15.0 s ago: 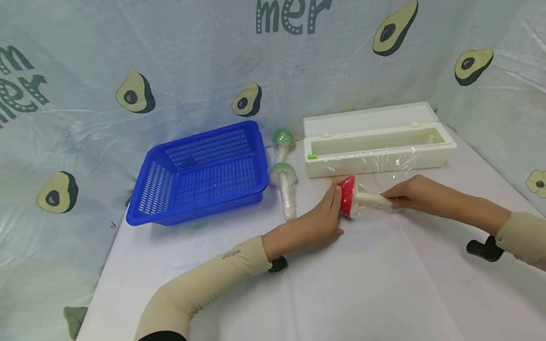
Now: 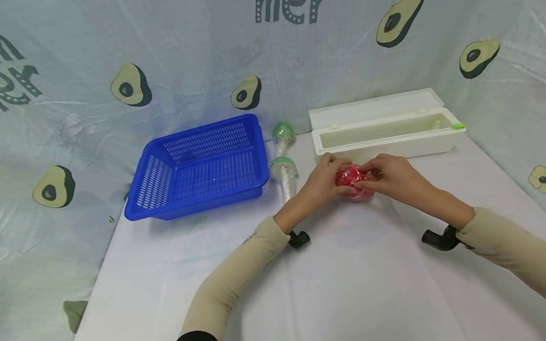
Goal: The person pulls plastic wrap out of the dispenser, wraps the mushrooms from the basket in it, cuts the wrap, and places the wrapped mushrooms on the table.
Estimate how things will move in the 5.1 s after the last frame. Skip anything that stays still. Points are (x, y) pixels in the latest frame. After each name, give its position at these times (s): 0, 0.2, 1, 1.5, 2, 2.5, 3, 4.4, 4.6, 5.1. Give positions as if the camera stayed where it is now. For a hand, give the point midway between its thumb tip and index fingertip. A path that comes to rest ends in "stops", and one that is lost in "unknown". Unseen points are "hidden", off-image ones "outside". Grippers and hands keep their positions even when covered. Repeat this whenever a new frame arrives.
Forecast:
left hand: (350, 177) (344, 176) (340, 174) (337, 183) (336, 185) (338, 179) (345, 178) (337, 184) (337, 186) (346, 184)

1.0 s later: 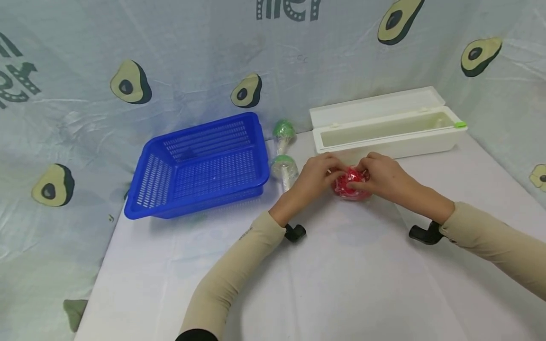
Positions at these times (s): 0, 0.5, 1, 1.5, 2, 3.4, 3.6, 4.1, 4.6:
left hand: (342, 173) (339, 182) (338, 184) (340, 178) (347, 177) (338, 183) (339, 185) (347, 183) (345, 180)
right hand: (350, 183) (350, 181) (350, 182) (350, 182) (351, 185) (351, 183) (355, 181) (357, 172) (364, 182)

